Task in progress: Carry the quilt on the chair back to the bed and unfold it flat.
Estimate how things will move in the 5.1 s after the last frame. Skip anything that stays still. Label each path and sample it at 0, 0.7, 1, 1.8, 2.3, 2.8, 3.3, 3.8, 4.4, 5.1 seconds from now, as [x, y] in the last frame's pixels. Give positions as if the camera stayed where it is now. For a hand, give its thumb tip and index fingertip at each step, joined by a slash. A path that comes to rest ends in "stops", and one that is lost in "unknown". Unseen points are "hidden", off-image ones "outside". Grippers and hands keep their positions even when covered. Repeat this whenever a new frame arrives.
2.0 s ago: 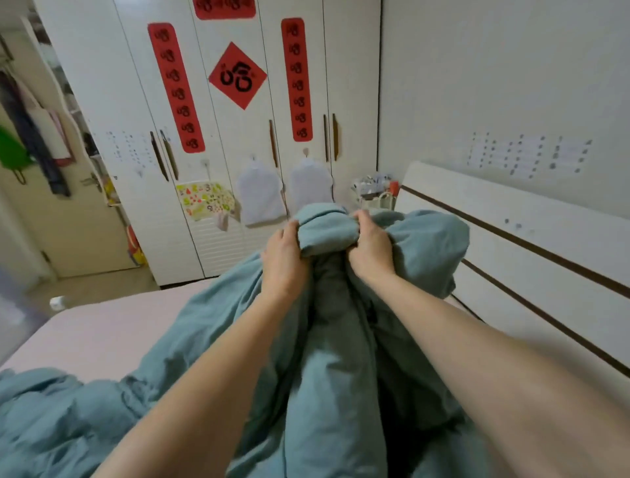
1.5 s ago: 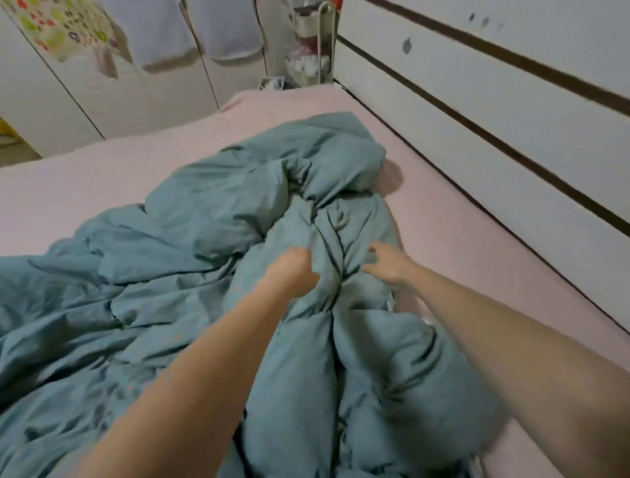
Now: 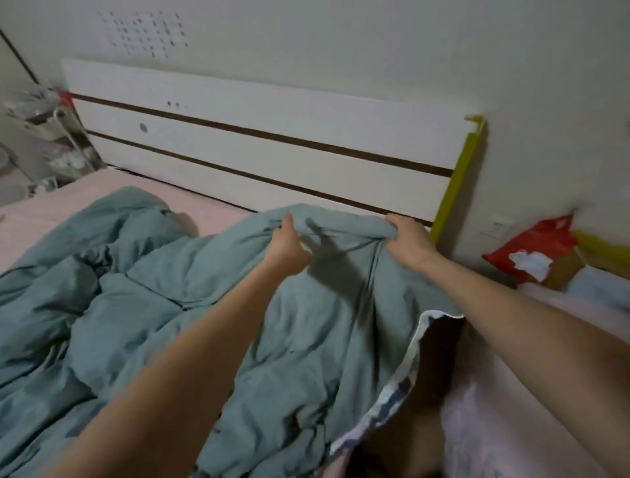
teal quilt with striped underside: [197, 301] [310, 229] [338, 188] [326, 232] [281, 238] outside outside outside hidden hidden
left hand: [312, 253]/[289, 216] [376, 204]/[372, 203] [391, 162]/[388, 158] [382, 211]/[381, 211] [330, 196]/[329, 194] [155, 336]/[156, 335] outside outside unknown
right hand: [387, 242]/[380, 237] [390, 222]/[391, 212] [410, 168]/[407, 158] [410, 220]/[406, 214] [360, 204]/[353, 199] [195, 347]/[168, 343] outside outside unknown

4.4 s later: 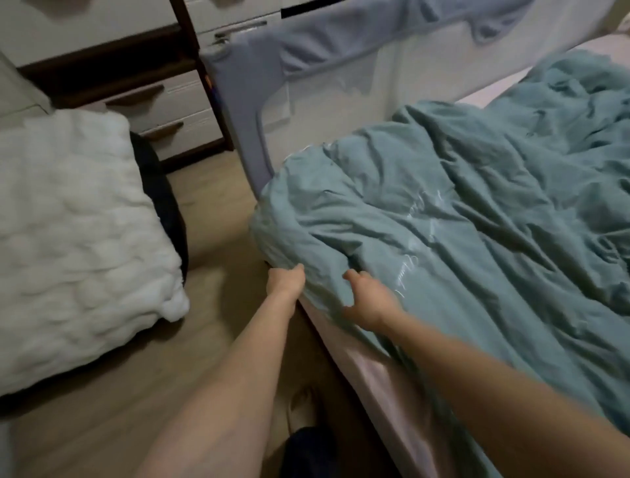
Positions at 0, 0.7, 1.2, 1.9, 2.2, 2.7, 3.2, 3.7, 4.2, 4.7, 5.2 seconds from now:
teal quilt with striped underside: [502, 227] [379, 236] [387, 215] [401, 207] [445, 191] [525, 200] [510, 213] [518, 190] [526, 210] outside outside
left hand: [300, 263]/[285, 271] [247, 236]/[245, 238] [264, 201]/[256, 191] [296, 195]/[289, 168] [352, 170]/[347, 145] [446, 125]/[439, 92] [447, 142]/[461, 122] [455, 79]/[463, 58] [430, 149]/[429, 133] [478, 141]/[475, 143] outside
right hand: [339, 306]/[344, 276] [288, 294]/[282, 285] [300, 211]/[303, 199] [322, 203]/[322, 200] [368, 186]/[380, 178] [476, 134]/[481, 120] [467, 161]/[467, 155] [523, 69]/[537, 58] [445, 155]/[460, 157] [509, 190]/[500, 197] [469, 45]/[458, 59]

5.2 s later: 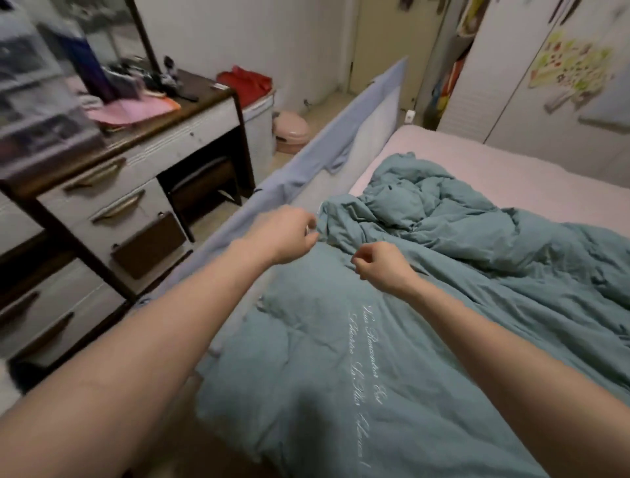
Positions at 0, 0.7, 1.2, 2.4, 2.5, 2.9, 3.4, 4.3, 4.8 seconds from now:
teal quilt with striped underside: [453, 281] [453, 281] [453, 281] [453, 281] [453, 281] [453, 281] [440, 170] [450, 65] [461, 61]
left hand: [317, 232]/[314, 230] outside [95, 128]/[98, 135] [358, 71]/[370, 68] [368, 75]/[380, 72] [394, 100]/[404, 102] [411, 124]/[419, 129] [437, 87]/[440, 96] [454, 68]/[455, 76]
right hand: [359, 262]/[355, 271] [65, 217]/[73, 227] [178, 132]/[182, 141] [380, 108]/[383, 114] [386, 111]/[396, 116] [392, 128]/[401, 135] [396, 149]/[414, 159] [418, 64]/[421, 61] [442, 68]/[446, 79]

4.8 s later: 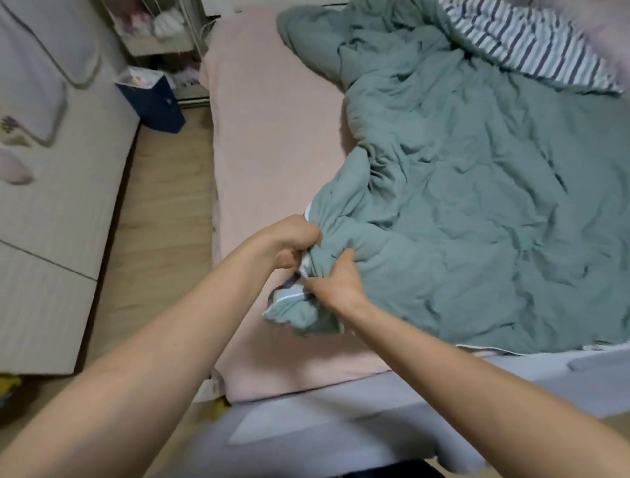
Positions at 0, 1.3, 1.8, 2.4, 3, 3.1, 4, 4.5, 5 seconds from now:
teal quilt with striped underside: [463, 177] [378, 200] [354, 158] [332, 157] [321, 147] [308, 148] [290, 177] [265, 233] [260, 266]
left hand: [309, 245]/[319, 240] [209, 298]/[214, 285] [233, 270]/[253, 247] [205, 264]/[211, 260] [204, 220]/[221, 219] [189, 232]/[212, 235] [191, 265]/[207, 266] [174, 296]/[185, 303] [182, 317]/[195, 324]
right hand: [303, 280]/[333, 258] [223, 364]/[226, 349] [214, 311]/[220, 310] [200, 386]/[193, 372] [178, 381]/[198, 360] [158, 388]/[169, 369] [182, 392]/[203, 377] [171, 399]/[174, 390] [173, 403]/[185, 397]

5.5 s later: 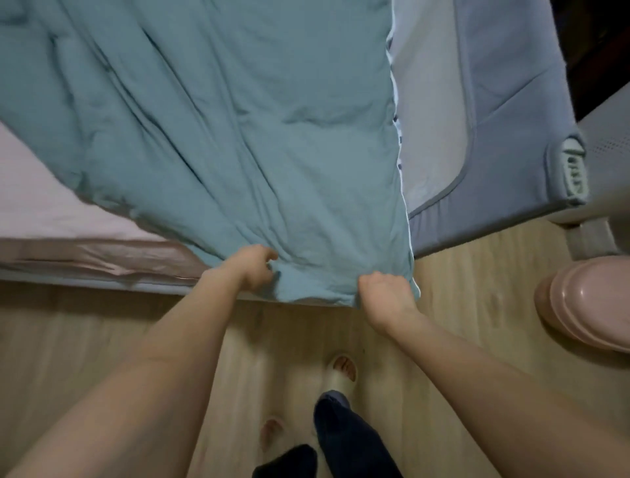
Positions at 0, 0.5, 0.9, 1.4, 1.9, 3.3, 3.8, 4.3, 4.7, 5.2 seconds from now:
teal quilt with striped underside: [226, 118] [150, 48] [128, 62] [122, 28] outside outside outside outside [109, 82] [223, 101]
left hand: [270, 270]/[273, 258] [108, 220]/[115, 228] [71, 183]/[92, 198] [69, 114]/[106, 130] outside outside outside outside [184, 238]/[204, 189] [284, 229]/[307, 189]
right hand: [371, 290]/[362, 283] [163, 217]/[166, 197] [127, 193]/[121, 169] [132, 142]/[122, 145] outside [52, 136]/[70, 142] [34, 142]/[77, 156] [123, 240]/[129, 243] [283, 228]/[298, 226] [326, 227]/[340, 238]

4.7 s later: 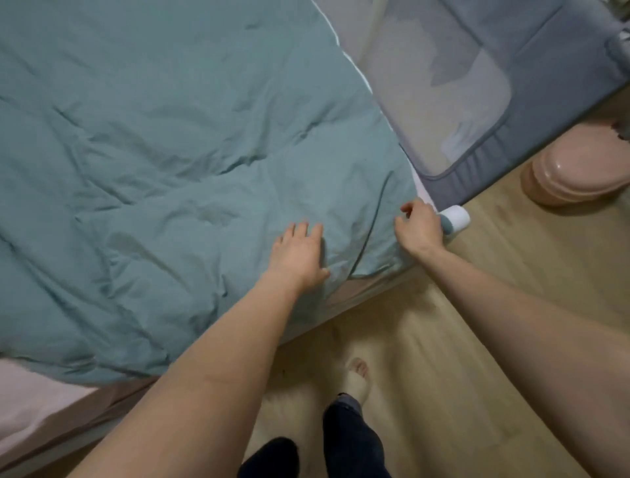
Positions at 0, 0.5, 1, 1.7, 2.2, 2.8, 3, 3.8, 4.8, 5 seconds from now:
teal quilt with striped underside: [187, 168] [279, 141] [292, 137] [313, 153] [110, 144] [110, 144] outside outside outside outside
left hand: [330, 266]/[317, 219] [386, 221]/[384, 179] [398, 208]/[395, 170] [410, 234]/[404, 202] [88, 257]/[80, 255] outside outside outside outside outside
right hand: [401, 216]/[405, 209] [408, 204]/[416, 209] [400, 201]/[407, 205] [448, 222]/[460, 205] [170, 253]/[181, 251] outside outside outside outside outside

